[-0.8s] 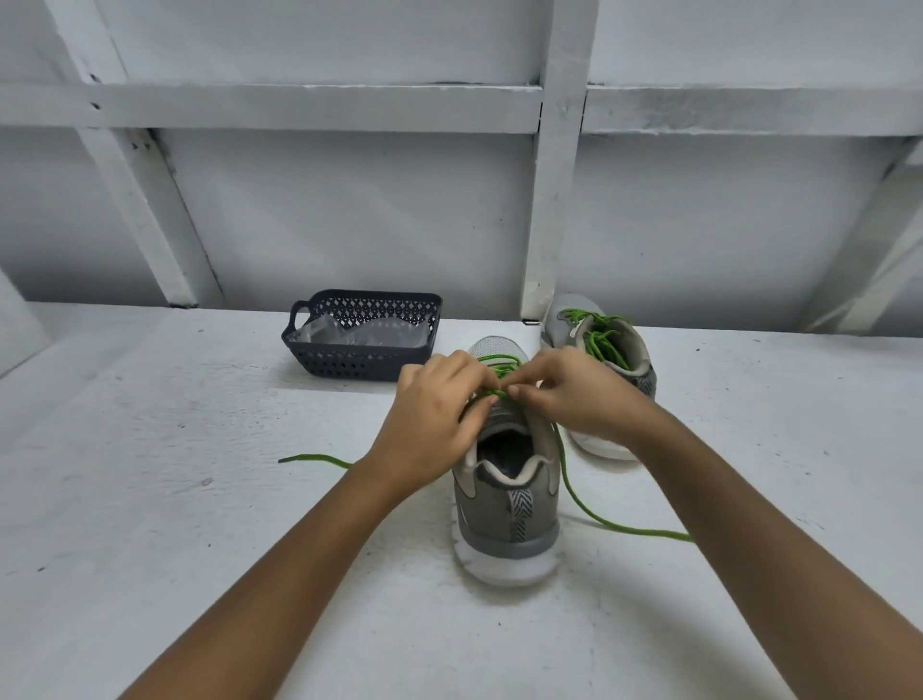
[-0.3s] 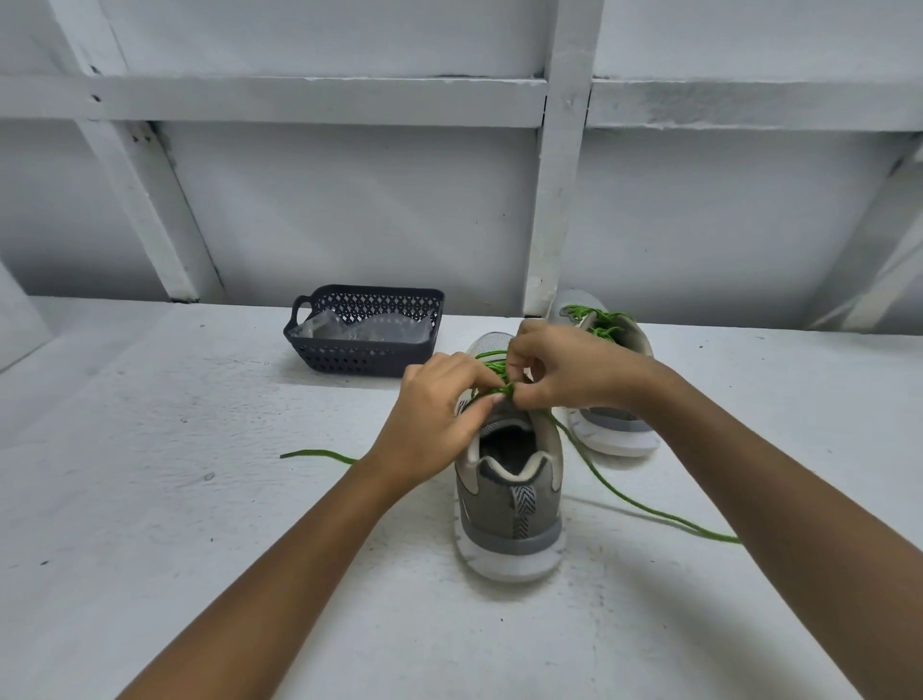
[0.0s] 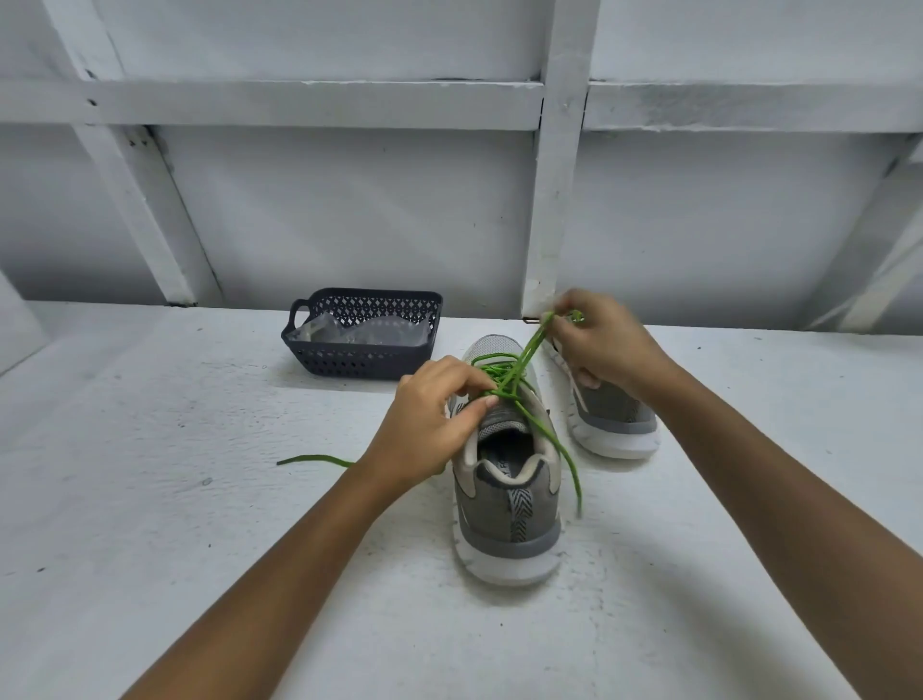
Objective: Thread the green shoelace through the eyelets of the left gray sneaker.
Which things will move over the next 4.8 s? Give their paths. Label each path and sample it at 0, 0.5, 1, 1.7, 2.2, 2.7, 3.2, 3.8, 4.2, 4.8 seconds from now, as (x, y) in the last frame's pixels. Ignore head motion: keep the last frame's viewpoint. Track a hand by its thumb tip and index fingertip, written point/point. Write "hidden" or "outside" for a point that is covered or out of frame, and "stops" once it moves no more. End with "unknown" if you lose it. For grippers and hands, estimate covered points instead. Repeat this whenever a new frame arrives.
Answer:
left hand: (494, 395)/(496, 391) (490, 393)/(497, 384) (477, 400)/(491, 376) (464, 335)/(492, 346) (498, 380)/(530, 348) (511, 368)/(517, 341) (503, 373)/(503, 377) (444, 355)/(462, 366) (419, 370)/(421, 399) (450, 396)/(457, 379)
right hand: (550, 315)/(549, 324) (558, 349)/(532, 334) (525, 380)/(519, 370) (550, 340)/(528, 364) (531, 374)/(511, 339) (516, 371)/(503, 375) (526, 330)/(536, 358) (567, 382)/(568, 401) (579, 402)/(582, 425) (572, 383)/(559, 394)

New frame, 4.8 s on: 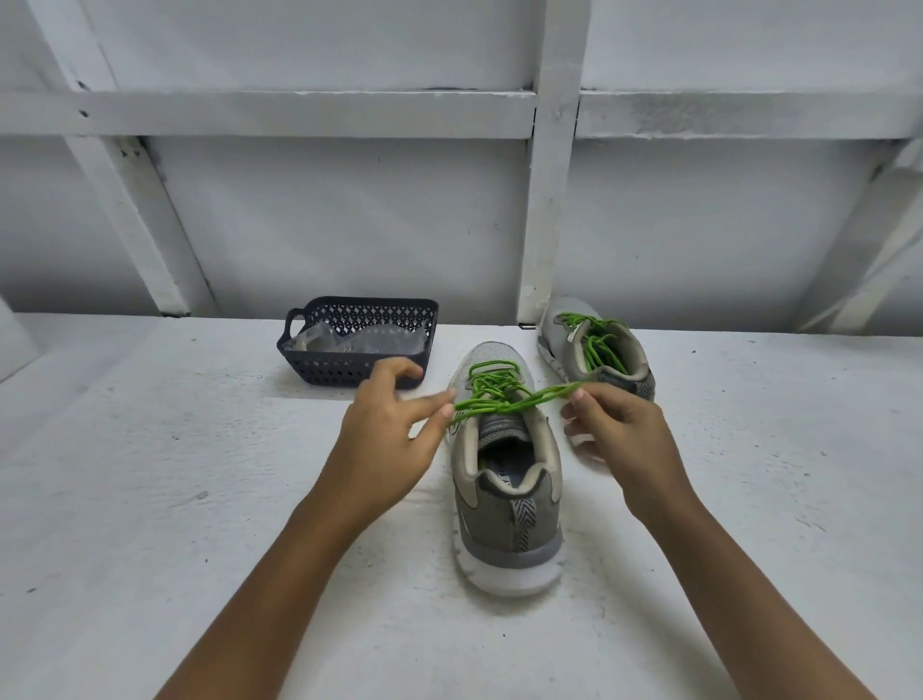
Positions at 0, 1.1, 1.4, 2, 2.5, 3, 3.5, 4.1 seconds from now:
gray sneaker: (506, 479) (506, 479) (505, 479) (504, 383) (502, 381) stops
green shoelace: (499, 397) (502, 337) stops
gray sneaker: (603, 367) (603, 367) (603, 367) (603, 367) (603, 367) (592, 370) (579, 367) (579, 367)
left hand: (448, 404)/(456, 387) (495, 446)/(493, 453) (491, 450)/(463, 408) (476, 381)/(509, 344) (486, 346)/(484, 342) (543, 409)/(476, 350) (471, 335)/(422, 307) (317, 340)/(293, 347)
right hand: (570, 390)/(557, 400) (551, 410)/(551, 464) (538, 420)/(546, 402) (531, 335)/(525, 330) (565, 345)/(564, 326) (567, 381)/(627, 360) (560, 334)/(628, 302) (402, 388)/(406, 340)

